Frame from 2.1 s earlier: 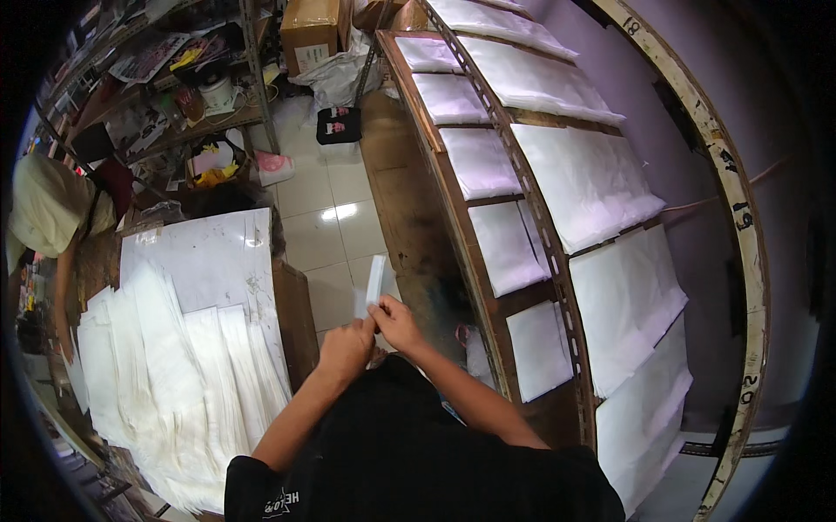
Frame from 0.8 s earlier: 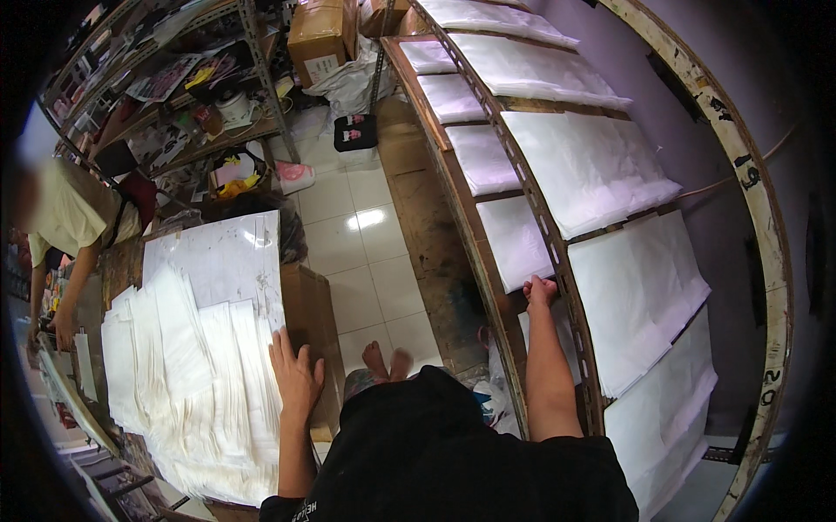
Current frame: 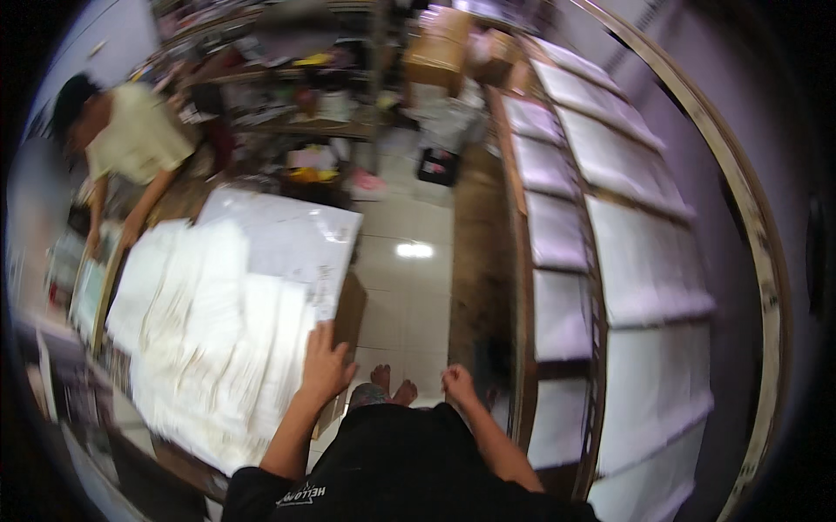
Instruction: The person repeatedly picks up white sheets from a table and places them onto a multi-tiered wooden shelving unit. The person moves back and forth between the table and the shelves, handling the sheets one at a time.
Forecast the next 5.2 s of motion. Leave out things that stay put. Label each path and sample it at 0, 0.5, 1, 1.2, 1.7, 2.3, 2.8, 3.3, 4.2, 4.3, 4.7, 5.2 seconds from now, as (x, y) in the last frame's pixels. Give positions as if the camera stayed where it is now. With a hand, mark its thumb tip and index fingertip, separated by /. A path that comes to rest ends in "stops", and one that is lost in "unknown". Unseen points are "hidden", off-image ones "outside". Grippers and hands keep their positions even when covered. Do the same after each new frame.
white plastic sheet: hidden hidden hidden hidden (74, 276) (74, 276) (74, 276) (221, 246) (438, 379) (478, 388) (594, 401) (601, 418)
left hand: (353, 366)/(344, 346) (348, 358)/(335, 336) (261, 347)/(245, 338) (265, 354)/(251, 347) (262, 350)/(248, 344) (250, 346)/(242, 339) (210, 292)/(200, 290) (231, 273)/(229, 269) (439, 419)/(434, 412) (446, 443)/(445, 433) (386, 474)/(384, 466) (388, 477)/(385, 468)
right hand: (443, 371)/(444, 373) (461, 374)/(465, 380) (443, 364)/(447, 363) (439, 370)/(443, 367) (444, 357)/(451, 355) (440, 367)/(449, 366) (439, 373)/(445, 373) (439, 380)/(444, 382) (449, 399)/(447, 395) (488, 410)/(491, 400) (613, 449)/(612, 450) (606, 458)/(605, 459)

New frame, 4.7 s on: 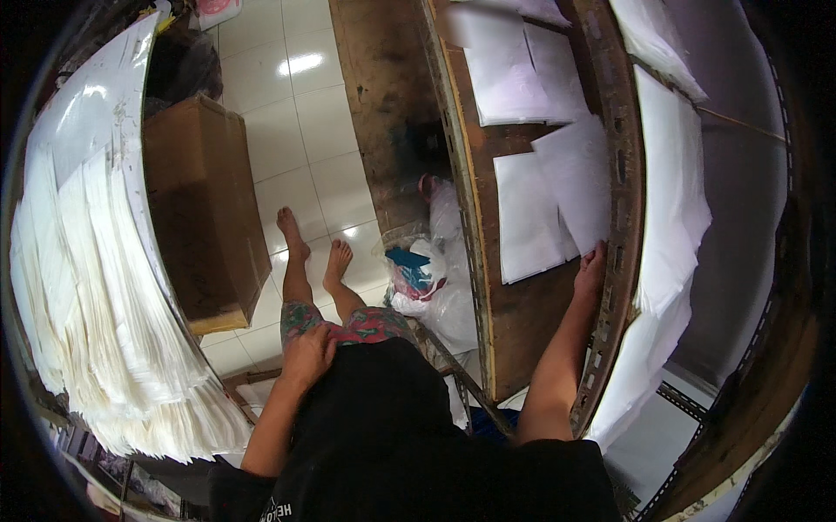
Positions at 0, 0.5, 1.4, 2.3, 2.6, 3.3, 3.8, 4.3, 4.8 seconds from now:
white plastic sheet: (577, 180) (577, 203) hidden hidden hidden hidden hidden hidden hidden
left hand: (334, 342)/(326, 332) (338, 343)/(331, 331) (356, 306)/(345, 296) (136, 303)/(131, 276) (114, 300)/(101, 288) (141, 295)/(125, 292) (98, 312)/(87, 304) (45, 290)/(41, 296) (51, 306)/(52, 301)
right hand: (597, 243)/(596, 245) (583, 251)/(582, 252) (541, 199)/(544, 194) (335, 191)/(339, 182) (371, 180)/(380, 175) (339, 196)/(349, 188) (347, 197)/(355, 189) (355, 205)/(362, 195) (360, 208)/(367, 203)

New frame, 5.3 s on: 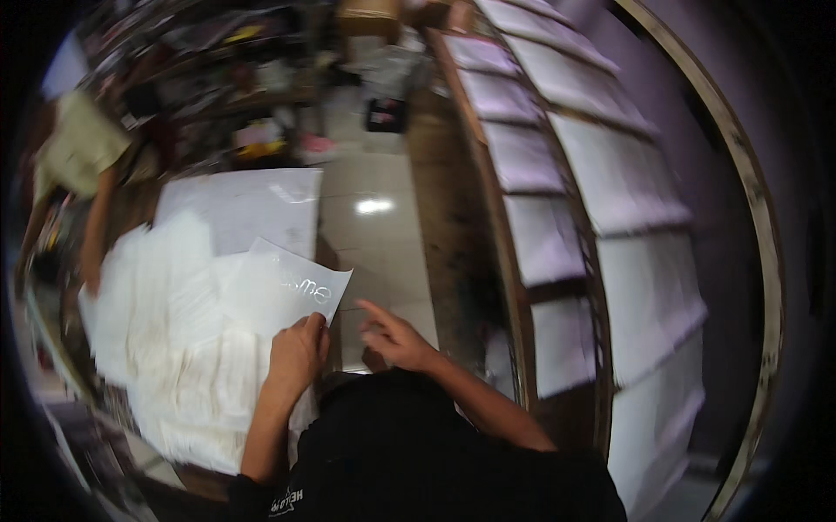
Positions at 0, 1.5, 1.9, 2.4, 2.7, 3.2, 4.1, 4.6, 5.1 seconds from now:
white plastic sheet: (287, 288) (575, 356) hidden hidden hidden hidden hidden hidden hidden
left hand: (323, 332)/(319, 327) outside outside (450, 448)/(440, 433) (419, 450)/(404, 438) (389, 468)/(383, 447) (291, 480)/(283, 467) (282, 466)/(261, 448) (232, 453)/(217, 436)
right hand: (367, 336)/(361, 306) (556, 382)/(559, 384) (560, 378)/(564, 379) (445, 399)/(447, 395) (468, 384)/(469, 383) (452, 404)/(454, 405) (405, 453)/(411, 451) (413, 426)/(416, 425) (416, 448)/(420, 446)

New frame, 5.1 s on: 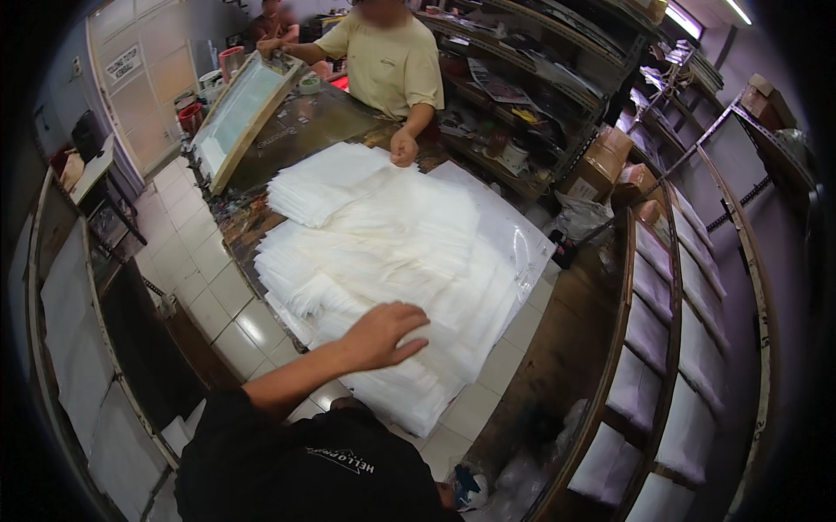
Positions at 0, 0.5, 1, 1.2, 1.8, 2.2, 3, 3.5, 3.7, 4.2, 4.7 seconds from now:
white plastic sheet: (375, 179) (431, 197) (471, 228) (520, 318) (541, 513) hidden hidden hidden hidden hidden hidden
left hand: (424, 341)/(425, 321) (433, 231)/(423, 222) (458, 251)/(458, 250) (496, 343)/(506, 341) (497, 489)/(507, 490) (465, 493)/(469, 490) (385, 444)/(386, 437) (392, 454)/(393, 448) (399, 469)/(400, 462) (423, 504)/(428, 499) (452, 436)/(460, 429)
right hand: (433, 480)/(434, 482) (418, 460)/(418, 463) (438, 469)/(433, 470) (496, 446)/(508, 441) outside/(569, 520) unknown

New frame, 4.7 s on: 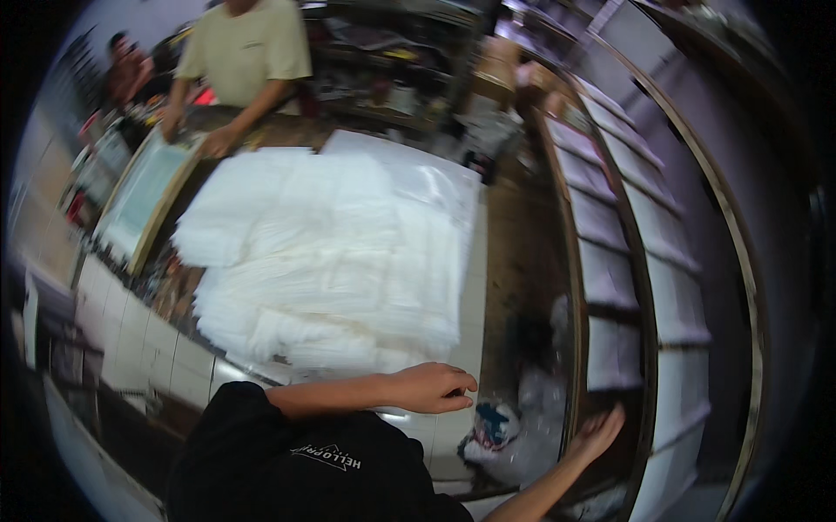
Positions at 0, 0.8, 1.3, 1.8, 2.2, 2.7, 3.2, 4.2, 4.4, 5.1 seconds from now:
white plastic sheet: hidden (117, 188) (117, 188) (117, 188) (117, 188) (240, 207) (228, 212) (600, 443) (634, 495) hidden
left hand: (465, 404)/(467, 392) (400, 314)/(399, 299) (360, 300)/(357, 287) (348, 285)/(344, 272) (316, 237)/(309, 226) (262, 254)/(263, 247) (239, 252)/(242, 246) (489, 441)/(504, 436) (481, 446)/(496, 441) (463, 446)/(472, 438)
right hand: (606, 416)/(607, 409) (464, 410)/(465, 411) (433, 437)/(433, 438) (441, 428)/(443, 429) (433, 429)/(432, 433) (433, 435)/(435, 436) (433, 439)/(435, 440) (562, 441)/(567, 433) outside/(655, 520) unknown

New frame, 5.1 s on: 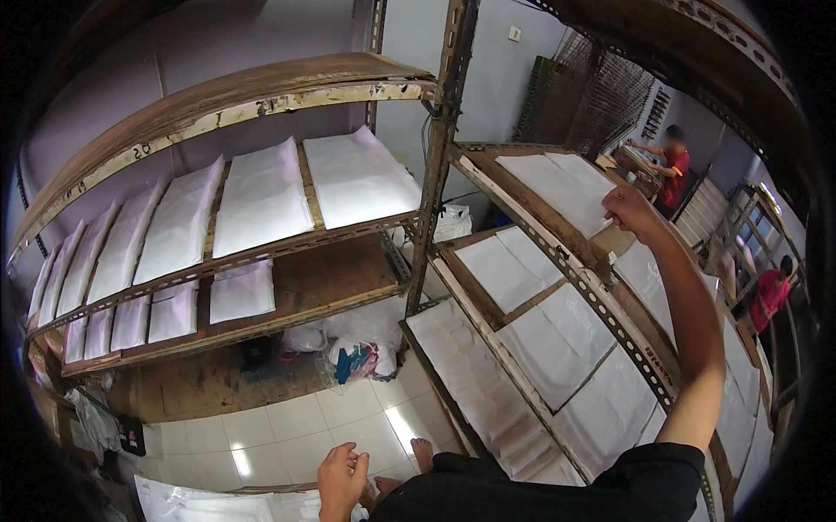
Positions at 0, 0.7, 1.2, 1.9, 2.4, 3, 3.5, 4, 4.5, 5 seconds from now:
left hand: (365, 457)/(354, 448) (375, 461)/(365, 451) outside outside outside outside outside outside outside outside
right hand: (607, 201)/(609, 207) (577, 172)/(583, 174) (320, 358)/(327, 349) (472, 444)/(476, 445) (470, 464)/(473, 461) (488, 469)/(489, 465) (471, 480)/(473, 474) (461, 486)/(459, 481) (453, 494)/(457, 490) (458, 492)/(459, 489)

